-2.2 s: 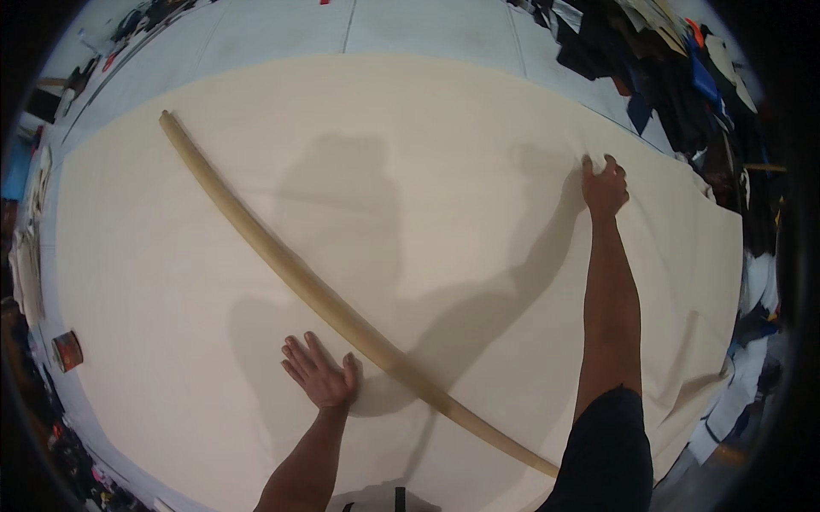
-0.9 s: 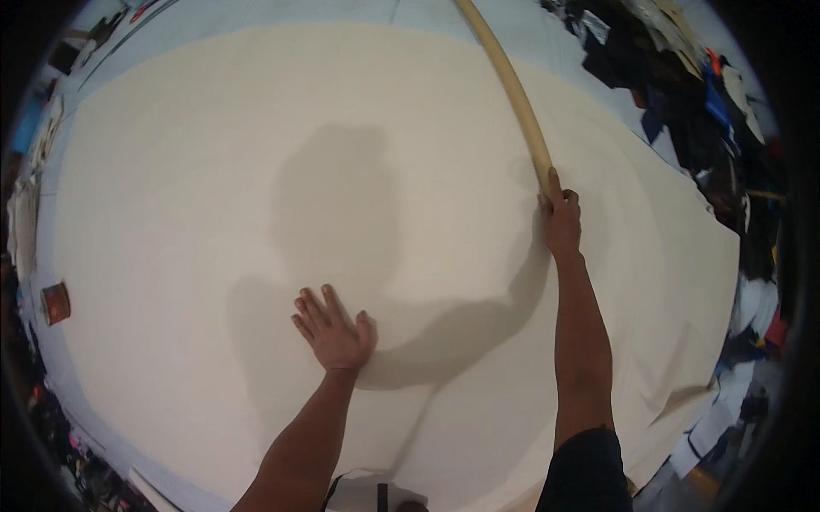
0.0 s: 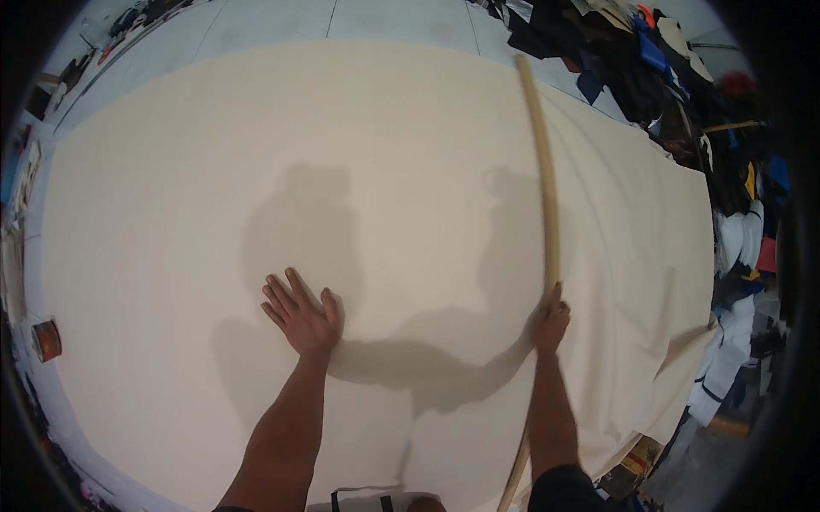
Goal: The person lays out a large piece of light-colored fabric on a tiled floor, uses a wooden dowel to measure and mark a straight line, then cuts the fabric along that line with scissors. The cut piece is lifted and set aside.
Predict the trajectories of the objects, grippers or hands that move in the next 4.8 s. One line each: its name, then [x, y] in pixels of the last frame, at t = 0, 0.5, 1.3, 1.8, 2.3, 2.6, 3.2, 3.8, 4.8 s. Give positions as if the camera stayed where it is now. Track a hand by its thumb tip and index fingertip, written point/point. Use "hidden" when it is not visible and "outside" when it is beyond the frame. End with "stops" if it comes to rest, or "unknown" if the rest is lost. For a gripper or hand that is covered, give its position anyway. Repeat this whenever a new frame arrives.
long tan dowel: [552, 279] [427, 374] [537, 430] [461, 481] [314, 480] outside outside outside outside
left hand: [328, 292]/[291, 271] [323, 283]/[285, 261] [285, 491]/[257, 483] [282, 489]/[253, 481] [281, 496]/[255, 488] outside outside [218, 505]/[203, 507] outside/[276, 509]
right hand: [549, 310]/[562, 287] [430, 388]/[438, 365] [528, 440]/[546, 432] [466, 489]/[483, 482] [328, 467]/[318, 460] outside/[299, 509] outside outside outside

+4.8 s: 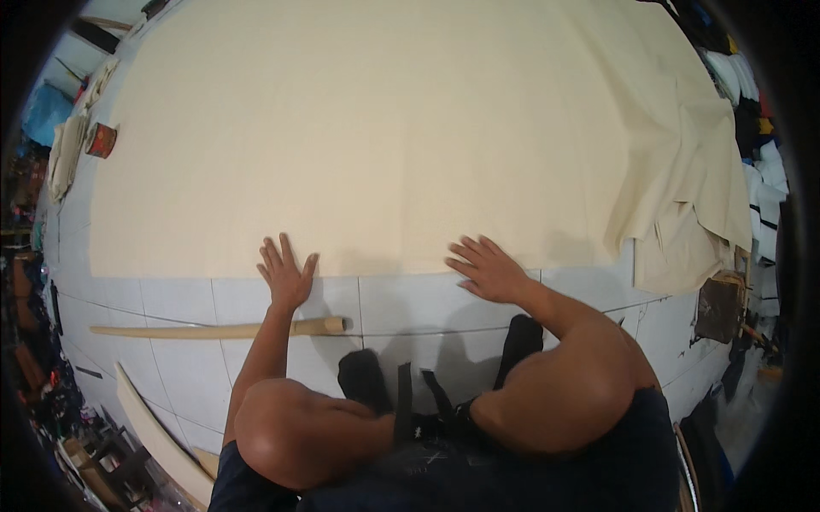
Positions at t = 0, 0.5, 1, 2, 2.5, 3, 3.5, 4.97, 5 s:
long tan dowel: [205, 333] [205, 333] [205, 333] [192, 323] [185, 318] stops
large black scissors: [603, 354] [603, 354] hidden hidden hidden [521, 325] [509, 317] [499, 307] [498, 308]
large cream fabric sheet: [410, 122] [410, 122] [443, 56] [591, 116] stops
left hand: [315, 257]/[283, 235] [274, 269]/[253, 279] [264, 263]/[268, 265] [306, 302]/[278, 304] [248, 326]/[237, 315] [506, 283]/[516, 251] [526, 276]/[530, 258] [529, 270]/[530, 267] [528, 270]/[529, 267]
right hand: [465, 286]/[449, 259] [546, 288]/[550, 277] [548, 276]/[552, 269] [573, 318]/[579, 314] [543, 396]/[546, 391] [524, 412]/[520, 417] [540, 332]/[535, 344] [525, 325]/[525, 339] [524, 326]/[524, 340]

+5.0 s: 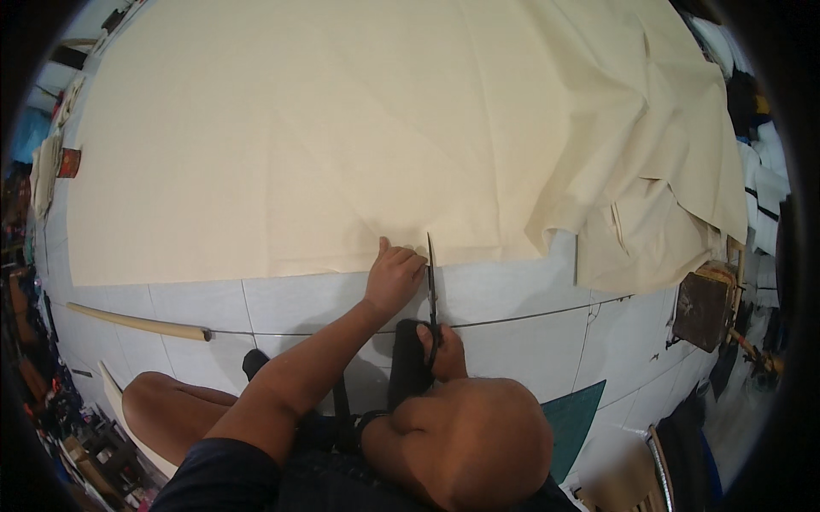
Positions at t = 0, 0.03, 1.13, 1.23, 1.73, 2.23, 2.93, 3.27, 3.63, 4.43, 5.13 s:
large black scissors: [432, 297] [431, 298] [430, 252] [429, 251] [427, 224] [428, 197] [429, 171] [430, 166] [427, 146] [422, 121] [419, 71]
left hand: [422, 266]/[422, 263] [421, 266]/[420, 263] [416, 274]/[421, 265] [415, 278]/[420, 262] [408, 302]/[414, 267] [414, 310]/[416, 266] [415, 312]/[417, 266] [425, 307]/[430, 258] [422, 301]/[432, 259] [419, 304]/[434, 267] [417, 306]/[432, 270]
right hand: [419, 328]/[426, 342] [418, 329]/[426, 343] [418, 278]/[423, 298] [418, 277]/[425, 297] [415, 249]/[423, 272] [417, 215]/[427, 242] [416, 187]/[429, 215] [416, 182]/[427, 208] [416, 159]/[426, 186] [409, 135]/[420, 160] [406, 77]/[418, 103]

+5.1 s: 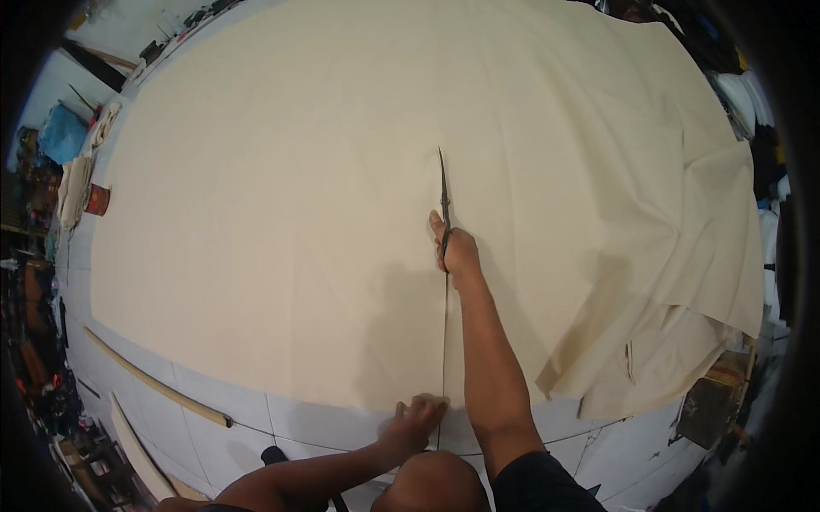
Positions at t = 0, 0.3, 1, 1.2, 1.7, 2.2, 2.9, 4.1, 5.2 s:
large black scissors: [445, 207] [443, 201] [439, 157] [438, 156] [435, 139] [438, 141] [441, 134] [433, 71] [428, 44]
left hand: [424, 431]/[441, 402] [427, 432]/[441, 401] [426, 429]/[443, 404] [425, 427]/[442, 403] [440, 438]/[441, 402] [442, 212]/[412, 177] [446, 231]/[415, 198] [447, 229]/[418, 200] [447, 234]/[419, 206]
right hand: [432, 216]/[442, 244] [429, 211]/[441, 239] [423, 159]/[435, 187] [425, 159]/[434, 191] [419, 142]/[431, 166] [427, 147]/[435, 173] [430, 146]/[439, 169] [423, 75]/[434, 94] [420, 47]/[426, 69]

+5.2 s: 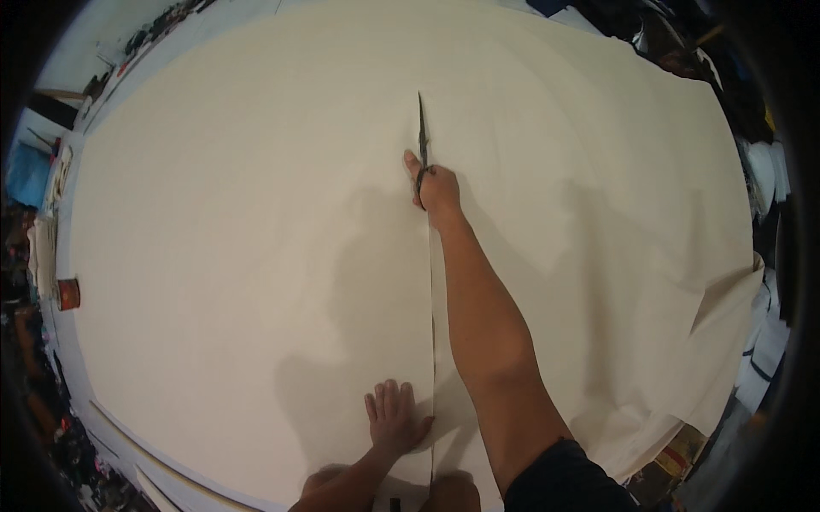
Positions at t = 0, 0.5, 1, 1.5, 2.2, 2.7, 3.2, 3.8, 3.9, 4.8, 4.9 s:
large black scissors: [423, 147] [431, 159] [429, 129] [426, 99] [423, 66] [420, 50] [418, 35] [416, 28] [425, 22] [506, 320] [503, 304]
left hand: [433, 416]/[407, 387] [398, 179]/[365, 152] [400, 187]/[365, 160] [400, 194]/[364, 167] [401, 197]/[367, 169] [402, 199]/[366, 171] [401, 203]/[365, 175] [401, 203]/[366, 173] [403, 204]/[368, 173] [373, 173]/[355, 152] [335, 167]/[320, 140]
right hand: [410, 155]/[417, 189] [413, 168]/[423, 199] [412, 117]/[423, 145] [408, 86]/[417, 112] [406, 52]/[418, 75] [400, 36]/[412, 58] [400, 25]/[414, 43] [402, 15]/[409, 39] [407, 12]/[413, 35] [496, 351]/[528, 344] [492, 338]/[525, 331]

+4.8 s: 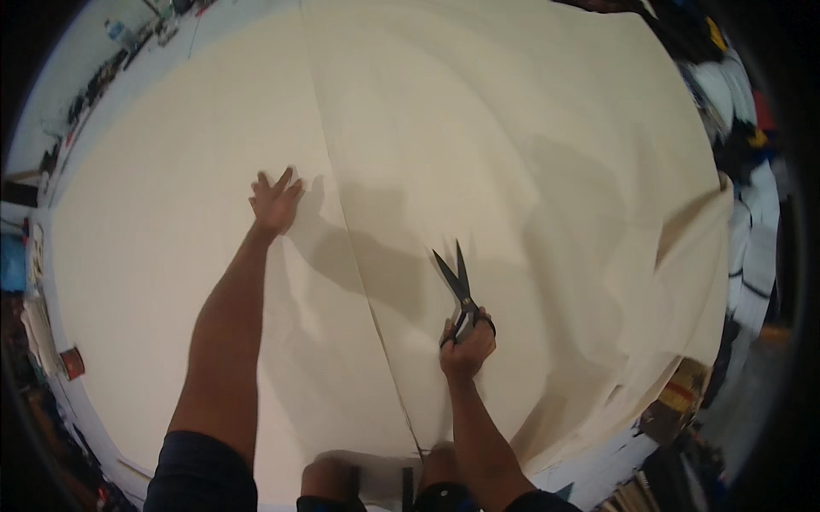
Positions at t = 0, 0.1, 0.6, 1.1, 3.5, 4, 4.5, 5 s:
large black scissors: [464, 297] [459, 288] [491, 470] [487, 500] hidden [484, 505] [484, 505] hidden
left hand: [301, 188]/[285, 173] [261, 194]/[245, 173] [271, 493]/[264, 488] [271, 504]/[266, 494] [639, 103]/[613, 74] unknown
right hand: [453, 329]/[483, 317] [444, 317]/[475, 305] [472, 486]/[483, 478] [467, 509]/[474, 506] unknown

